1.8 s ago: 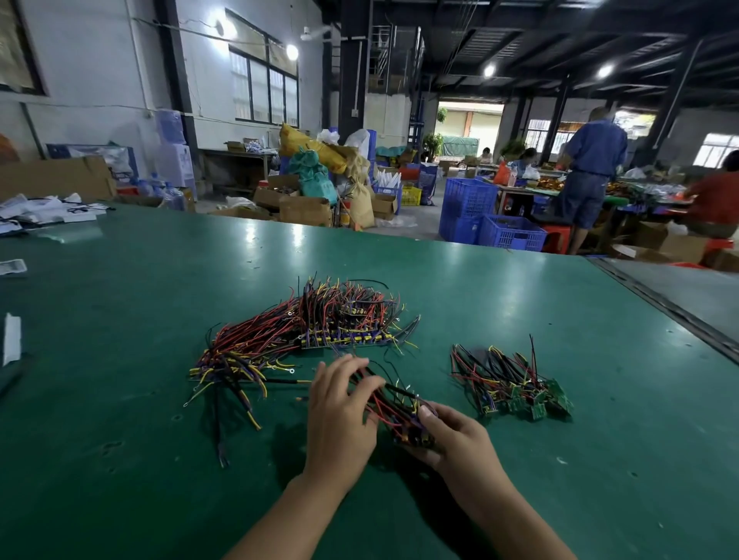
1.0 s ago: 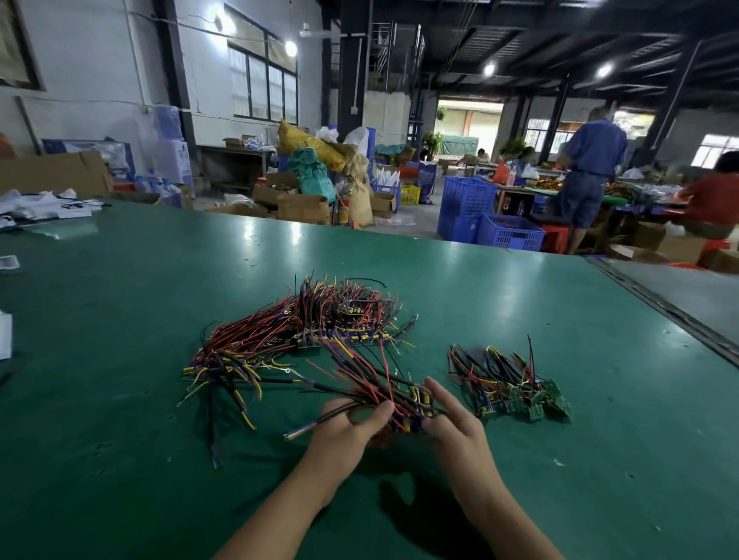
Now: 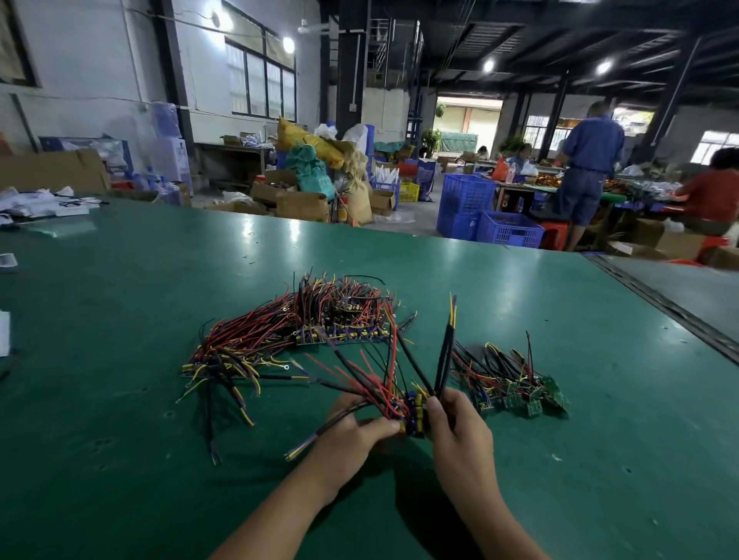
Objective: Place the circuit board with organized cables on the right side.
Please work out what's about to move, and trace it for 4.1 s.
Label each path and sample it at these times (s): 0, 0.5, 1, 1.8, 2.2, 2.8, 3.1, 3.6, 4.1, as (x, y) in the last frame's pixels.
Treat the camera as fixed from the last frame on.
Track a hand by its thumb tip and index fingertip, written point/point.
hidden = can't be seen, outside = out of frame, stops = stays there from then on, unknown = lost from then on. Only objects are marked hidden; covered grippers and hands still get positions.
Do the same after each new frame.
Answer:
circuit board bundle with red and black cables: (410, 411) (406, 411) (407, 428) (398, 440) (396, 441) (405, 429) (414, 435) stops
left hand: (399, 425)/(394, 403) (398, 423)/(397, 416) (413, 404)/(416, 421) (406, 417)/(414, 434) (401, 418)/(414, 436) (402, 400)/(410, 446) (416, 405)/(425, 438) (412, 409)/(425, 431) (407, 411)/(418, 441)
right hand: (430, 400)/(428, 404) (408, 403)/(417, 416) (413, 397)/(417, 444) (402, 398)/(393, 439) (405, 401)/(395, 450) (407, 389)/(408, 432) (410, 395)/(398, 383) (413, 392)/(400, 376) (413, 396)/(412, 431)

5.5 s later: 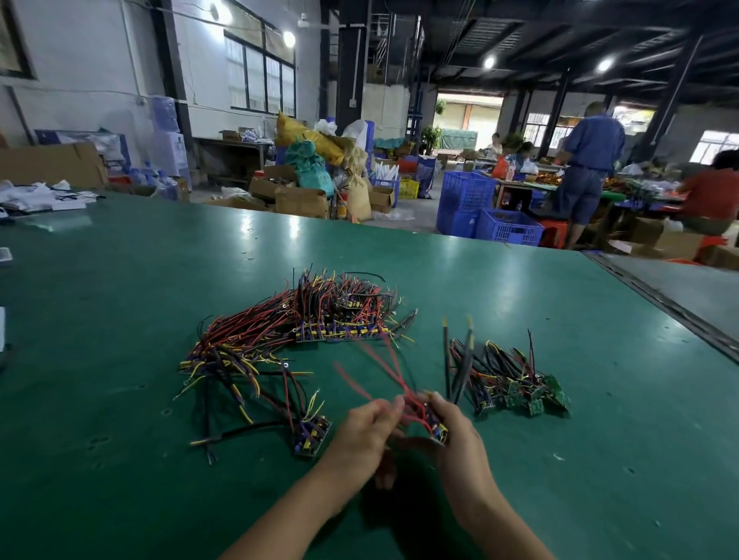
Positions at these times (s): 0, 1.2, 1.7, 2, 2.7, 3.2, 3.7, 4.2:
circuit board bundle with red and black cables: (430, 418) (411, 423) (409, 427) (402, 422) (416, 428) (404, 430) (408, 433) (406, 436)
left hand: (408, 404)/(414, 426) (411, 403)/(394, 444) (407, 410)/(394, 442) (411, 405)/(404, 442) (422, 411)/(420, 447) (420, 406)/(416, 427) (415, 404)/(407, 446) (420, 405)/(411, 455)
right hand: (430, 397)/(400, 404) (406, 403)/(410, 456) (403, 409)/(396, 448) (402, 408)/(400, 455) (417, 394)/(397, 442) (409, 407)/(422, 443) (409, 399)/(395, 453) (406, 408)/(396, 466)

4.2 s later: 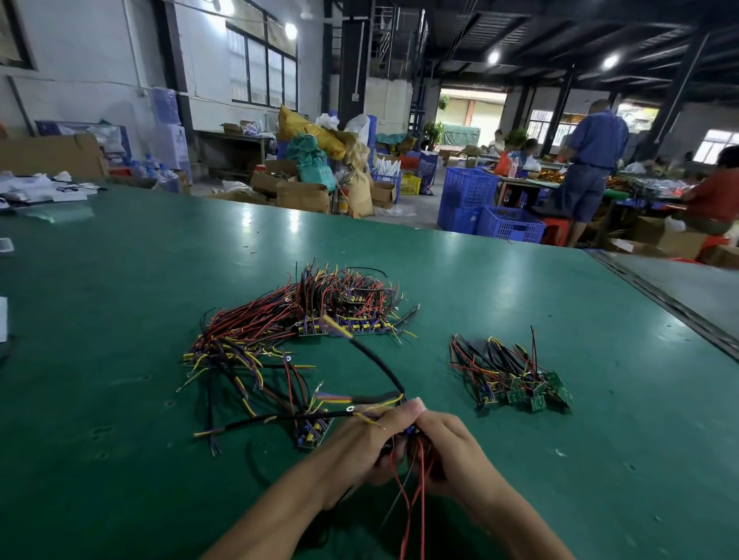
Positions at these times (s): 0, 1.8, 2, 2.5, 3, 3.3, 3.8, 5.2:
circuit board bundle with red and black cables: (410, 430) (400, 415) (388, 414) (382, 435) (390, 437) (398, 429) (421, 416) (422, 421)
left hand: (425, 399)/(414, 449) (411, 400)/(408, 403) (400, 402)/(396, 404) (398, 419)/(411, 425) (414, 417)/(430, 429) (421, 442)/(434, 444) (418, 407)/(396, 369) (401, 412)/(411, 406)
right hand: (410, 402)/(400, 459) (426, 395)/(420, 427) (403, 468)/(399, 370) (386, 502)/(373, 384) (364, 470)/(376, 381) (380, 457)/(375, 407) (393, 424)/(405, 413) (445, 379)/(425, 389)

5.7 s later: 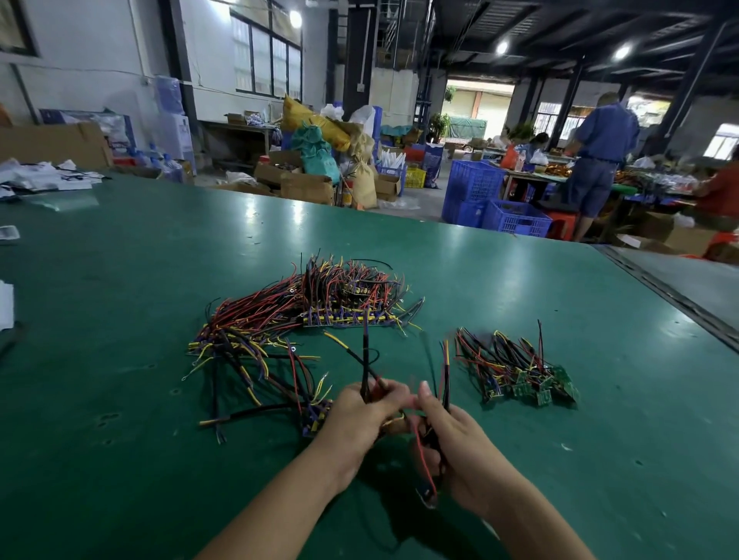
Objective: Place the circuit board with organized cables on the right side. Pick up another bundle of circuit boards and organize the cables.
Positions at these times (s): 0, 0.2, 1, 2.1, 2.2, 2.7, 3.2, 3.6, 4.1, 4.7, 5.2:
circuit board bundle with red and black cables: (411, 421) (405, 417) (416, 434) (391, 411) (388, 413) (383, 405) (378, 412) (503, 328) (511, 354) (522, 371) (522, 371)
circuit board bundle with red and black cables: (313, 417) (313, 417) (313, 417) (313, 417) (313, 417) (313, 417) (313, 417) (313, 417) (305, 403) (403, 399) (438, 389)
left hand: (415, 389)/(409, 395) (348, 351)/(361, 384) (441, 432)/(424, 410) (408, 377)/(411, 387) (402, 377)/(408, 386) (373, 355)/(380, 365) (341, 341)/(364, 355) (372, 379)/(364, 363) (346, 395)/(331, 368) (408, 413)/(400, 361) (406, 398)/(406, 388)
right hand: (418, 385)/(388, 415) (429, 378)/(404, 403) (433, 384)/(417, 375) (374, 441)/(381, 370) (374, 452)/(367, 377) (386, 427)/(384, 366) (375, 422)/(359, 396) (505, 334)/(500, 325) (493, 342)/(505, 340) (389, 411)/(383, 398) (413, 405)/(411, 395)

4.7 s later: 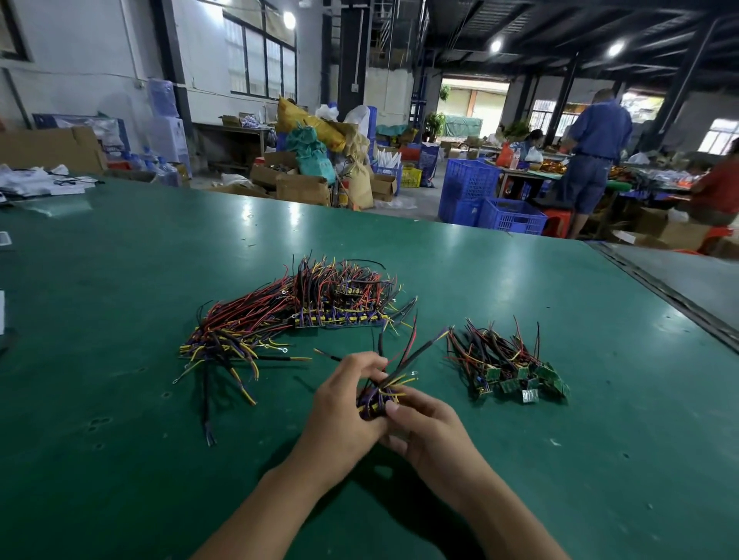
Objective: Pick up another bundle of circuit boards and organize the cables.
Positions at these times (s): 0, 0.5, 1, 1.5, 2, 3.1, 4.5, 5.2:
circuit board bundle with red and black cables: (376, 396) (416, 386) (392, 379) (394, 389) (412, 393) (351, 404) (382, 409) (378, 411)
left hand: (396, 411)/(388, 359) (395, 396)/(395, 386) (384, 390)/(382, 391) (397, 395)/(402, 383) (402, 393)/(400, 397) (372, 370)/(372, 390) (396, 406)/(399, 398) (391, 402)/(399, 399)
right hand: (378, 410)/(372, 397) (403, 403)/(400, 393) (392, 397)/(414, 382) (396, 399)/(409, 392) (419, 387)/(425, 394) (380, 438)/(343, 416) (398, 417)/(394, 401) (401, 409)/(389, 403)

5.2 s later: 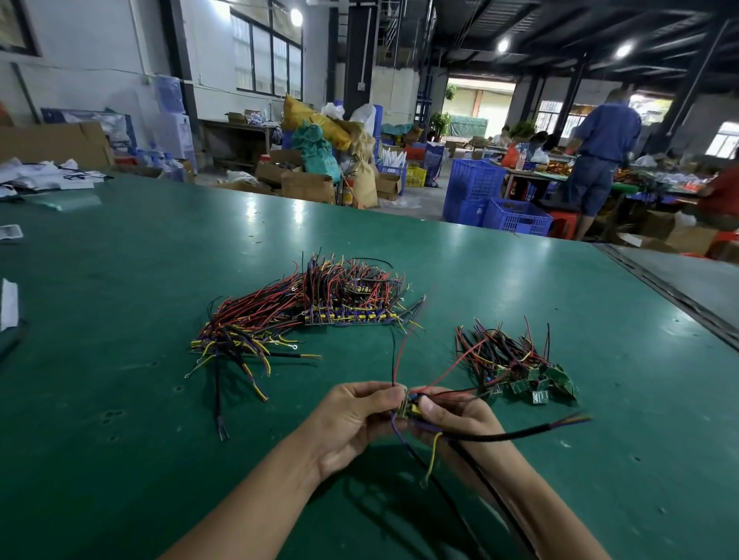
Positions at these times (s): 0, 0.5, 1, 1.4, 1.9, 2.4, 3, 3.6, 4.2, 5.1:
circuit board bundle with red and black cables: (411, 406) (423, 403) (412, 399) (414, 397) (412, 403) (409, 407) (413, 387) (406, 385) (403, 390) (433, 383)
single small circuit board with cables: hidden (360, 382) (357, 393) (375, 412) (375, 412) (375, 412) (375, 412) (375, 412) hidden hidden
left hand: (404, 400)/(412, 397) (376, 378)/(371, 384) (381, 372)/(370, 371) (415, 403)/(408, 391) (411, 411)/(406, 400) (409, 423)/(400, 405) (406, 385)/(401, 368) (379, 356)/(393, 371) (411, 409)/(396, 374) (423, 418)/(388, 359)
right hand: (414, 407)/(401, 401) (421, 400)/(426, 396) (413, 405)/(414, 390) (415, 407)/(414, 399) (407, 414)/(408, 403) (411, 423)/(397, 413) (425, 397)/(421, 380) (423, 403)/(416, 366) (422, 392)/(425, 349) (429, 414)/(421, 405)

